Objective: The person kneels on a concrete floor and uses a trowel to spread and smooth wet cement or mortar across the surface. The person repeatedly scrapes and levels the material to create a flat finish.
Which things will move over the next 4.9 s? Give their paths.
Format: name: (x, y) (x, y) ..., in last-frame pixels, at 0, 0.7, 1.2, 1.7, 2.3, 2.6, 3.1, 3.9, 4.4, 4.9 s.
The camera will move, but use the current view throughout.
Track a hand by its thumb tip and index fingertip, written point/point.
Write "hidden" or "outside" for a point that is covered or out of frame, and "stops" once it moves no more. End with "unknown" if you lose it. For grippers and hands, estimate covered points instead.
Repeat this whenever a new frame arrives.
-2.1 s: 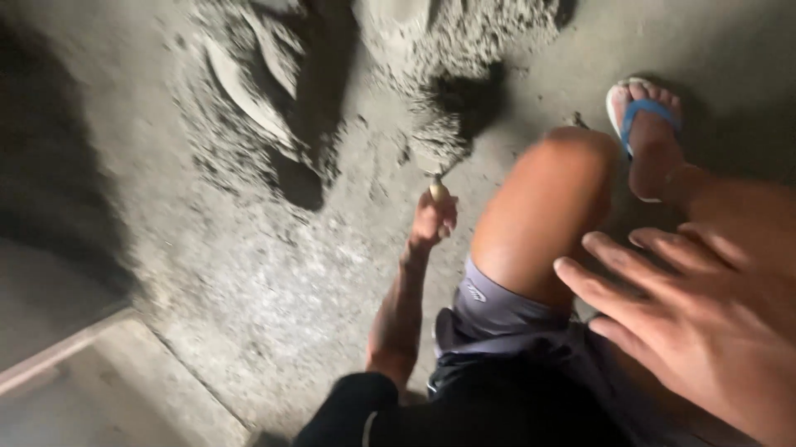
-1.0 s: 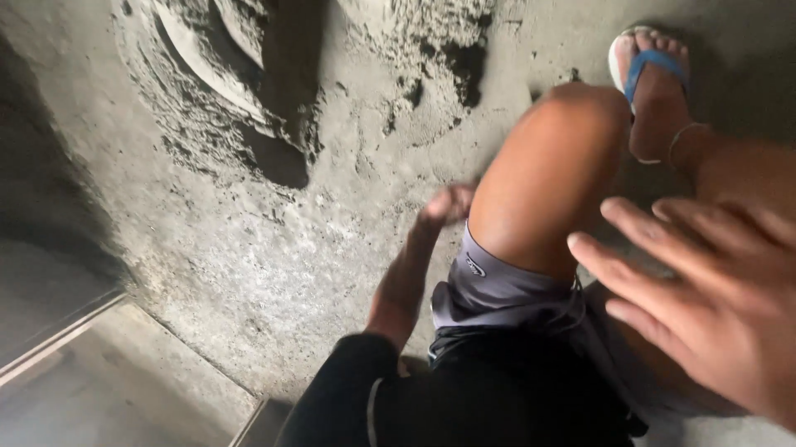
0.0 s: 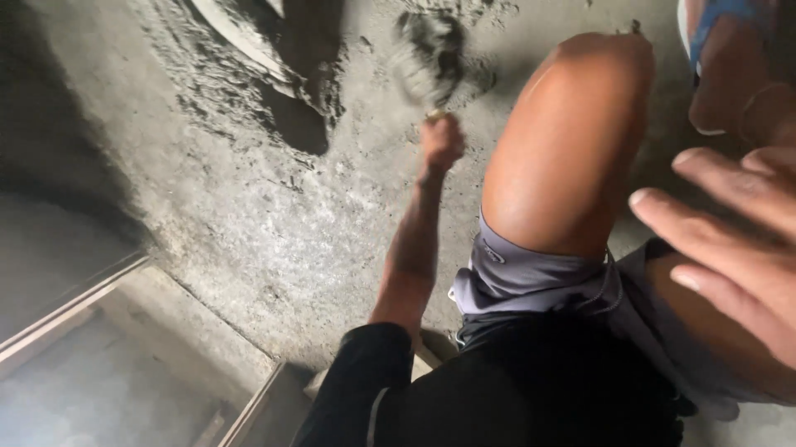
steel trowel with wooden handle: (429, 77) outside (365, 104) (462, 41) outside (339, 47) (333, 193) outside (374, 189) (491, 16)
left hand: (445, 114)/(441, 131) outside (421, 155)/(404, 147) (490, 77)/(495, 76) outside (406, 87)/(397, 88) (372, 198)/(385, 208) outside (432, 206)/(428, 213) (564, 50)/(550, 56)
right hand: (680, 264)/(643, 196) (642, 299)/(620, 219) (684, 275)/(669, 179) (661, 290)/(630, 211) (649, 296)/(586, 210) (643, 269)/(595, 194) (673, 249)/(624, 184) (602, 292)/(559, 224) (671, 285)/(634, 217) (666, 295)/(644, 232)

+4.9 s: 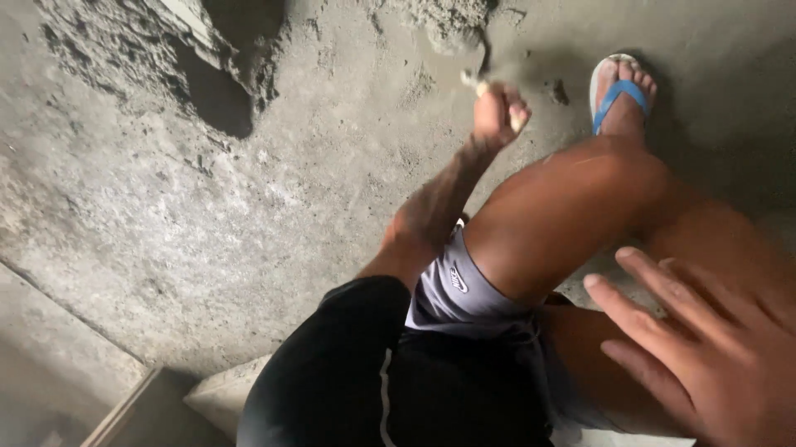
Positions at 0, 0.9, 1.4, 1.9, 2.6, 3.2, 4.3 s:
steel trowel with wooden handle: (458, 52) (441, 33) (535, 44) outside (433, 122) (361, 154) (190, 120)
left hand: (514, 100)/(503, 102) (445, 98)/(449, 89) (478, 99)/(478, 116) outside/(496, 3) (408, 176)/(405, 172) (355, 180)/(342, 187) (180, 147)/(188, 135)
right hand: (603, 339)/(593, 285) (640, 358)/(635, 296) (655, 353)/(666, 301) (623, 349)/(618, 278) (538, 345)/(517, 297) (384, 397)/(374, 363) (431, 291)/(411, 291)

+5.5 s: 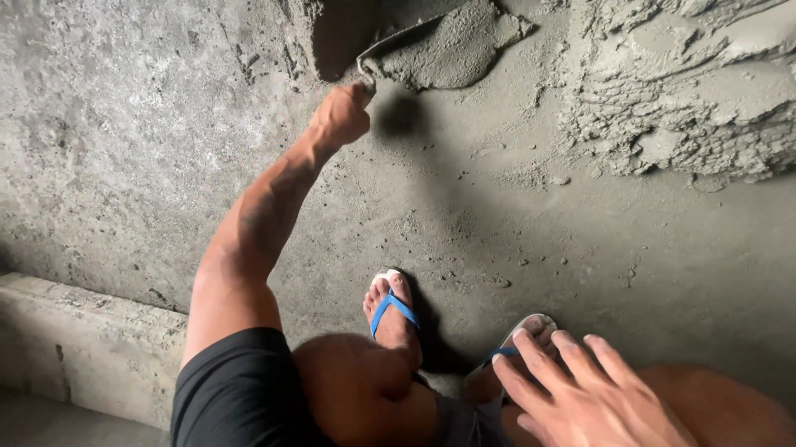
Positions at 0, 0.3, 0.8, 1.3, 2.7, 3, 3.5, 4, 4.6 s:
steel trowel with wooden handle: (398, 45) (397, 93) hidden hidden (408, 47) (404, 114) outside outside (443, 127)
left hand: (362, 92)/(374, 101) (349, 140)/(360, 144) (342, 7)/(356, 20) (350, 20)/(373, 14) (366, 113)/(380, 109) (354, 164)/(372, 160) outside (412, 34)/(432, 35) (363, 143)/(380, 147)
right hand: (520, 410)/(504, 360) (518, 414)/(500, 374) (515, 415)/(496, 369) (525, 401)/(509, 360) (532, 423)/(506, 370) outside/(498, 389) (527, 438)/(503, 380) (531, 427)/(514, 367) outside/(467, 400)

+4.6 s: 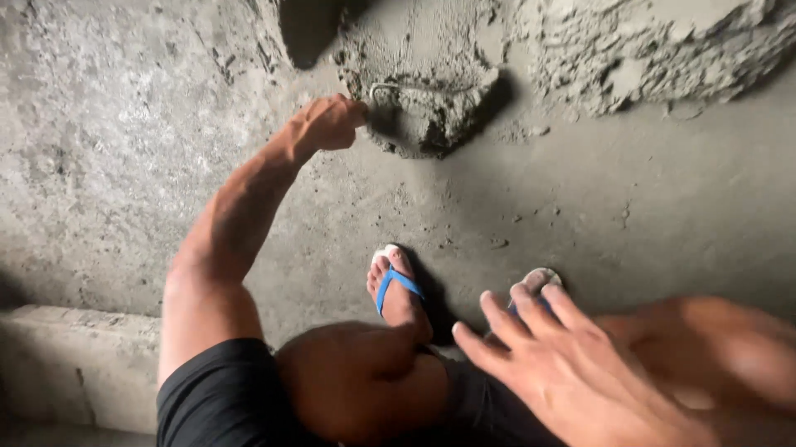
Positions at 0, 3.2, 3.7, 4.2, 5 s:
steel trowel with wooden handle: (410, 94) hidden hidden hidden (339, 115)
left hand: (337, 121)/(354, 123) (381, 151)/(383, 161) (406, 152)/(398, 170) (281, 144)/(301, 144) (313, 124)/(300, 143)
right hand: (518, 366)/(461, 330) (534, 402)/(483, 348) (509, 437)/(501, 397) (528, 418)/(517, 393) (528, 386)/(499, 343)

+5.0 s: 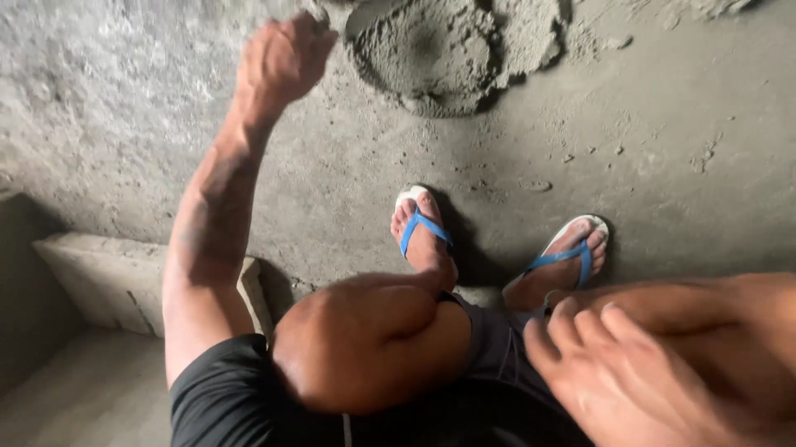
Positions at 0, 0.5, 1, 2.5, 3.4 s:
steel trowel with wooden handle: (361, 17) (401, 42) outside hidden (300, 62)
left hand: (327, 32)/(313, 58) (364, 78)/(357, 83) (345, 31)/(328, 73) unknown
right hand: (570, 367)/(542, 317) (579, 342)/(547, 292) (588, 340)/(549, 277) (586, 361)/(533, 303) (564, 376)/(524, 333)

